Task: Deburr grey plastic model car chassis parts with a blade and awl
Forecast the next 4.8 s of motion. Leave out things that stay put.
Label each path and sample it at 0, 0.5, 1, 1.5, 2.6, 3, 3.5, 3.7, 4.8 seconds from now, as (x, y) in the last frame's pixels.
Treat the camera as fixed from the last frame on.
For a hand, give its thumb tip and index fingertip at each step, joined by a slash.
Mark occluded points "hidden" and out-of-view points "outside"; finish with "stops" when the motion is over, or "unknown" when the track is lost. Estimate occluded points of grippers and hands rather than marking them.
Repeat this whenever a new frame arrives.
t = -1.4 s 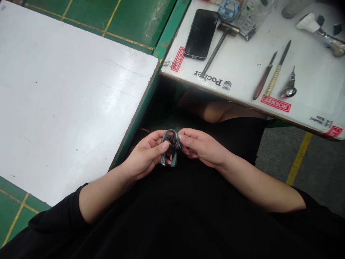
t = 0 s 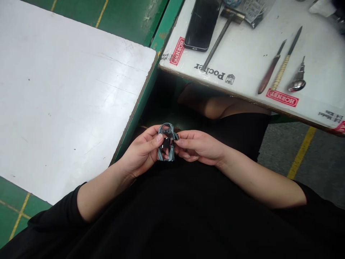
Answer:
grey model car body shell: (167, 142) (169, 144) (164, 140) (167, 144) (170, 140) (168, 142) (174, 142) (174, 142) (175, 139)
left hand: (166, 135)/(169, 130) (170, 138)/(170, 131) (164, 132)/(166, 128) (167, 136)/(169, 131) (173, 149)/(168, 134) (171, 156)/(162, 142) (165, 132)/(167, 136) (166, 132)/(167, 135) (173, 144)/(171, 133)
right hand: (173, 141)/(178, 147) (170, 144)/(172, 151) (171, 143)/(170, 143) (172, 137)/(172, 134) (175, 143)/(174, 141) (175, 150)/(174, 145) (177, 129)/(178, 133) (176, 126)/(179, 134) (179, 126)/(179, 130)

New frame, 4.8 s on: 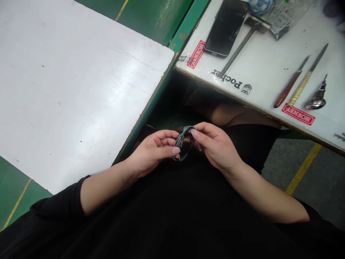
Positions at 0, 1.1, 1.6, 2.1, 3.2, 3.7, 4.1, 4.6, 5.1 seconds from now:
grey model car body shell: (184, 143) (181, 136) (181, 136) (176, 143) (178, 147) (179, 146) (180, 139) stops
left hand: (182, 148)/(180, 137) (178, 141)/(175, 131) (178, 142)/(176, 131) (176, 135)/(175, 135) (178, 139)/(177, 135) (178, 138)/(177, 137) (183, 151)/(177, 133) (184, 155)/(178, 133) (183, 150)/(178, 134)
right hand: (190, 131)/(189, 134) (189, 132)/(192, 140) (189, 132)/(192, 140) (187, 134)/(189, 142) (187, 135)/(191, 145) (190, 133)/(193, 143) (187, 129)/(185, 135) (180, 136)/(181, 137) (186, 129)/(185, 135)

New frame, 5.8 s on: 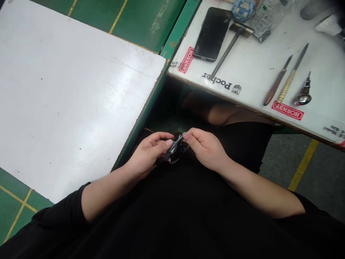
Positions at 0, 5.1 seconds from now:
grey model car body shell: (175, 148) (250, 122)
right hand: (183, 132)/(186, 146) (255, 135)/(252, 130)

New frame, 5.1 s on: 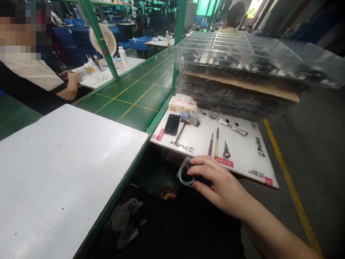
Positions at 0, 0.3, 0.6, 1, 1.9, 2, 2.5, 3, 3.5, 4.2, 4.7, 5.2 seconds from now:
grey model car body shell: (186, 172) (165, 191) (158, 199) (154, 194) (148, 186) (149, 188) (149, 198) (150, 198) (149, 192) (149, 194) stops
red-handled blade tool: (211, 145) (211, 145) (211, 145) (211, 145) (173, 179) (169, 185) (165, 194) (165, 194) (163, 194) (163, 193) (162, 195) (160, 197)
right hand: (191, 180)/(187, 177) (165, 206)/(163, 189) (160, 187)/(158, 191) (181, 165)/(180, 167) (180, 183)/(173, 183) (175, 186)/(168, 189) (171, 200)/(164, 197) (172, 199)/(164, 197) (172, 201)/(163, 197) (171, 201)/(160, 197) (171, 200)/(160, 198) (167, 202)/(159, 201)

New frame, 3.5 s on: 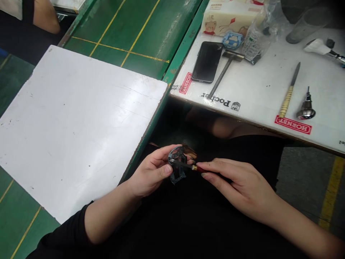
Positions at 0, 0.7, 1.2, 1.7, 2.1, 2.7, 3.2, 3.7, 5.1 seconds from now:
grey model car body shell: (177, 164) (177, 167) (177, 167) (175, 165) (174, 162) (172, 163) (173, 168) (179, 175) (174, 161)
red-handled blade tool: (198, 168) (199, 169) (198, 170) (194, 172) (191, 171) (190, 170) (194, 172) (202, 175) (191, 172)
left hand: (174, 166)/(182, 146) (173, 169)/(184, 149) (176, 174)/(184, 150) (174, 170)/(179, 147) (172, 168)/(175, 145) (168, 166)/(175, 144) (169, 171)/(179, 150) (175, 180)/(188, 159) (172, 169)/(175, 145)
right hand: (206, 173)/(195, 169) (206, 173)/(191, 169) (206, 173)/(191, 169) (201, 174)/(189, 172) (199, 175)/(187, 169) (198, 172)/(185, 169) (203, 175)/(188, 171) (211, 179)/(197, 173) (199, 176)/(187, 170)

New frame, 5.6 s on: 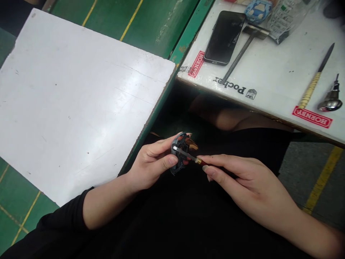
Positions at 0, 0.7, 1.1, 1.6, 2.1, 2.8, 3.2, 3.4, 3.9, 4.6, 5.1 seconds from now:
grey model car body shell: (180, 153) (180, 153) (180, 153) (181, 154) (181, 154) (175, 148) (173, 148) (172, 148) (173, 150) (174, 151) (172, 154)
red-handled blade tool: (202, 163) (202, 163) (202, 162) (202, 163) (202, 163) (198, 157) (193, 158) (192, 158) (197, 157) (199, 157) (198, 160)
left hand: (177, 159)/(186, 136) (178, 159)/(185, 136) (178, 159)/(186, 136) (179, 160)/(186, 138) (179, 160)/(185, 138) (180, 164)/(174, 134) (181, 161)/(172, 136) (180, 161)/(169, 138) (179, 165)/(169, 140) (180, 165)/(172, 141) (179, 167)/(174, 143)
right hand: (206, 166)/(194, 161) (206, 167)/(195, 161) (207, 167)/(195, 160) (208, 166)/(196, 160) (206, 167)/(194, 163) (204, 163)/(189, 154) (199, 165)/(185, 153) (200, 163)/(184, 155) (205, 162)/(186, 152) (206, 160)/(188, 153) (205, 167)/(187, 159)

